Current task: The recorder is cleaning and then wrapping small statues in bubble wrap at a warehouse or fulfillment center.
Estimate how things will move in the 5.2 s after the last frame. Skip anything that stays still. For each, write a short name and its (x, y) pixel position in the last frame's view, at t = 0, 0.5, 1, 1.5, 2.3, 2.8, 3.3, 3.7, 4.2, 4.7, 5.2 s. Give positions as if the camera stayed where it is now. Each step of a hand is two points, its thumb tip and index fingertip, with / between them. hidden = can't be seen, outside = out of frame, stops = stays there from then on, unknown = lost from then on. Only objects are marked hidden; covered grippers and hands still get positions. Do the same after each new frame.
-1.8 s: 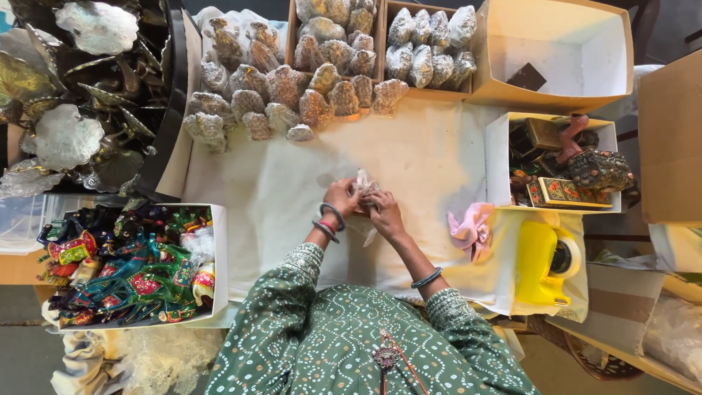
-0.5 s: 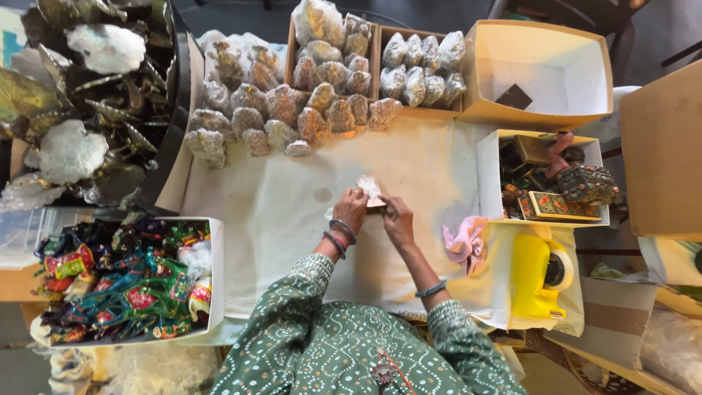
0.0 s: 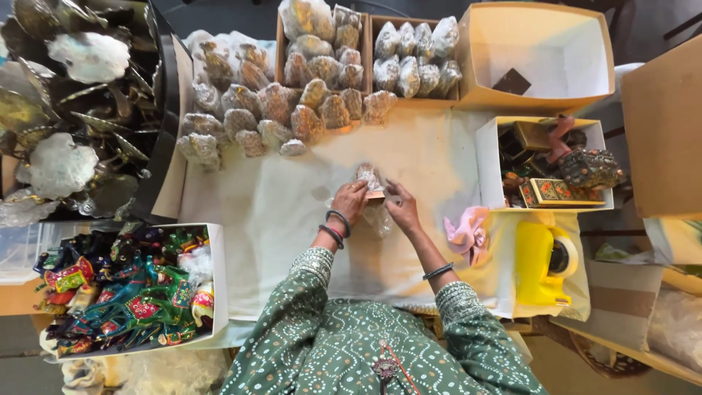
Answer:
small statue in bubble wrap: (371, 183) (366, 182) (368, 183) (363, 181) (366, 182) (365, 184) (362, 191) stops
left hand: (365, 199)/(366, 186) (365, 200)/(363, 178) (369, 196)/(367, 185) (365, 196)/(365, 184) (367, 198)/(370, 186) (367, 199)/(370, 188) (349, 196)/(346, 177) (340, 204)/(337, 182) (361, 202)/(363, 196) (337, 213)/(334, 200) (338, 215)/(332, 216)
right hand: (389, 201)/(387, 178) (373, 198)/(367, 186) (388, 193)/(387, 187) (370, 198)/(369, 196) (375, 216)/(377, 210) (380, 206)/(383, 189) (372, 208)/(366, 199) (373, 207)/(366, 198) (372, 206)/(364, 195) stops

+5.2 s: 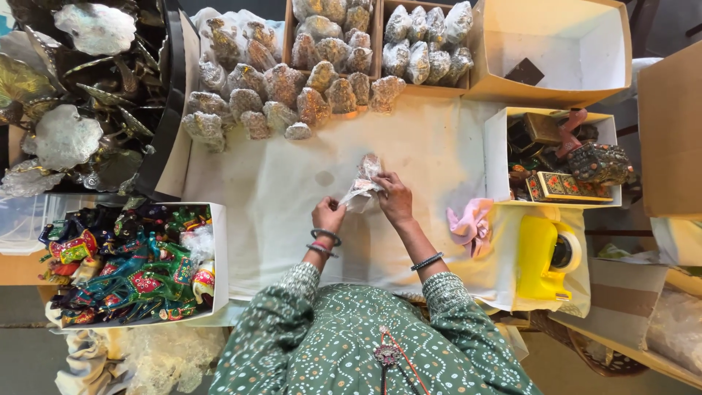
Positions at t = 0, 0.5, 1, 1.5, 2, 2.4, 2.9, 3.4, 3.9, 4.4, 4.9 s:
left hand: (344, 203)/(338, 204) (353, 210)/(349, 208) (365, 202)/(362, 202) (372, 204)/(371, 206) (362, 182)/(361, 180) (352, 182)/(343, 179) (362, 193)/(361, 202) (356, 179)/(361, 188) (342, 185)/(339, 179) (362, 181)/(354, 180) (365, 183)/(356, 180)
right hand: (378, 190)/(372, 178) (379, 190)/(371, 177) (378, 192)/(371, 179) (382, 194)/(369, 180) (369, 195)/(371, 181) (366, 181)/(374, 178) (367, 180)/(374, 178) (368, 189)/(372, 181) (364, 188)/(373, 181) (366, 189)/(373, 182) (374, 181)/(375, 176)

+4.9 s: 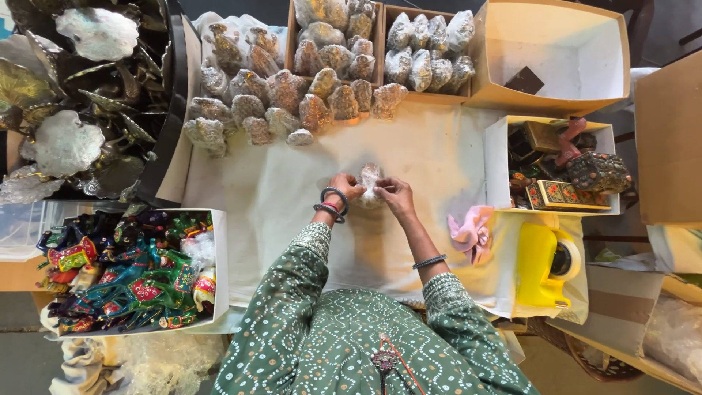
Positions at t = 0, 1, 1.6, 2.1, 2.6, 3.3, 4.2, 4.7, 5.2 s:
left hand: (365, 189)/(356, 187) (357, 203)/(357, 200) (361, 190)/(357, 187) (362, 202)/(360, 193) (369, 204)/(366, 192) (369, 203)/(360, 180) (363, 201)/(365, 188) (365, 194)/(362, 182) (359, 201)/(353, 191)

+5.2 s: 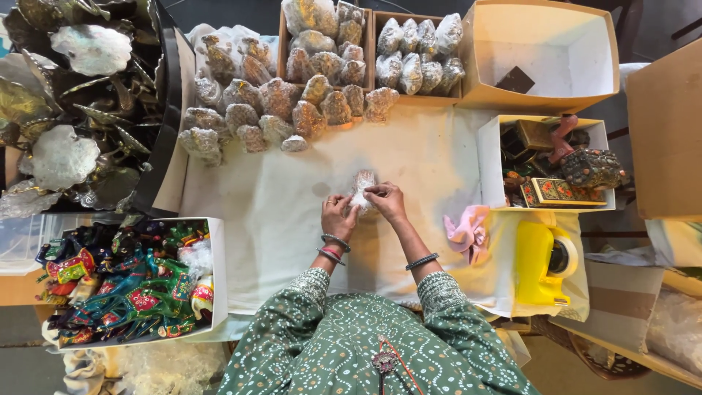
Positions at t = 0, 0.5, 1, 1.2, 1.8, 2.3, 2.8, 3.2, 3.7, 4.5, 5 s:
left hand: (358, 206)/(351, 197) (325, 217)/(322, 204) (354, 225)/(355, 224) (358, 211)/(357, 212) (356, 195)/(372, 186) (357, 200)/(361, 164) (355, 210)/(354, 199) (359, 208)/(359, 198) (361, 209)/(362, 198) (358, 203)/(363, 194) (366, 202)/(369, 194)
right hand: (365, 193)/(366, 188) (364, 193)/(365, 188) (362, 192)/(363, 188) (363, 193)/(364, 189) (366, 194)/(367, 189) (364, 193)/(365, 189) (360, 195)/(364, 190) (373, 187)/(369, 187) (369, 193)/(372, 188) (374, 188)/(374, 189) (418, 251)/(419, 250)

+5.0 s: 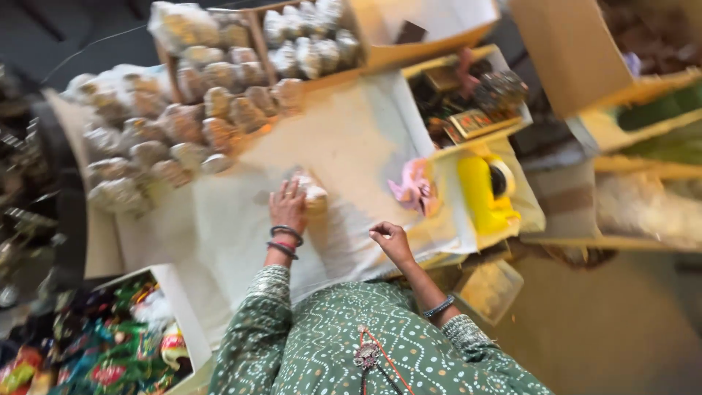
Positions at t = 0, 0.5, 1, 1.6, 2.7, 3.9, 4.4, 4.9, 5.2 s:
right hand: (371, 231)/(372, 230) (449, 234)/(451, 231) (514, 201)/(513, 203) (519, 216)/(518, 222) (341, 200)/(345, 207) (304, 190)/(308, 192) (308, 189)/(308, 186) stops

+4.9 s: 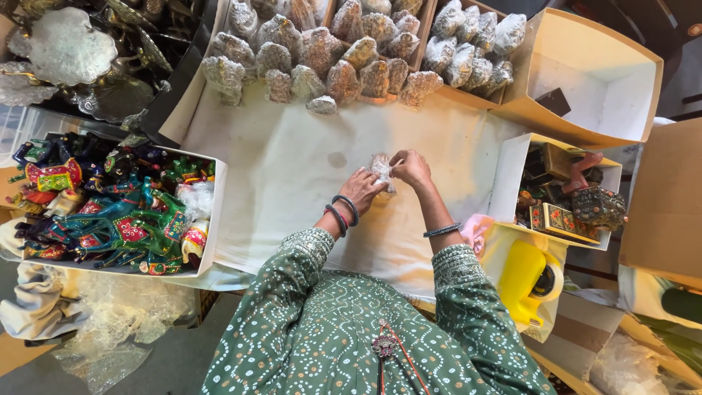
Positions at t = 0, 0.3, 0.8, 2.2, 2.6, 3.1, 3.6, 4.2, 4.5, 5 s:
small statue in bubble wrap: (382, 171) (381, 171) (380, 170) (381, 172) (382, 174) (389, 175) (394, 178) stops
left hand: (372, 190)/(386, 183) (372, 190)/(388, 179) (371, 191)/(384, 179) (373, 190)/(373, 170) (370, 192)/(376, 181) (374, 186)/(377, 179) (379, 189)/(381, 180) stops
right hand: (391, 173)/(392, 165) (392, 170)/(391, 164) (390, 177)/(392, 174) (385, 194)/(374, 178) (386, 190)/(381, 177) (481, 265)/(480, 259) (554, 301)/(554, 300) (549, 296)/(546, 297) (554, 306)/(550, 310) (537, 319)/(534, 321)

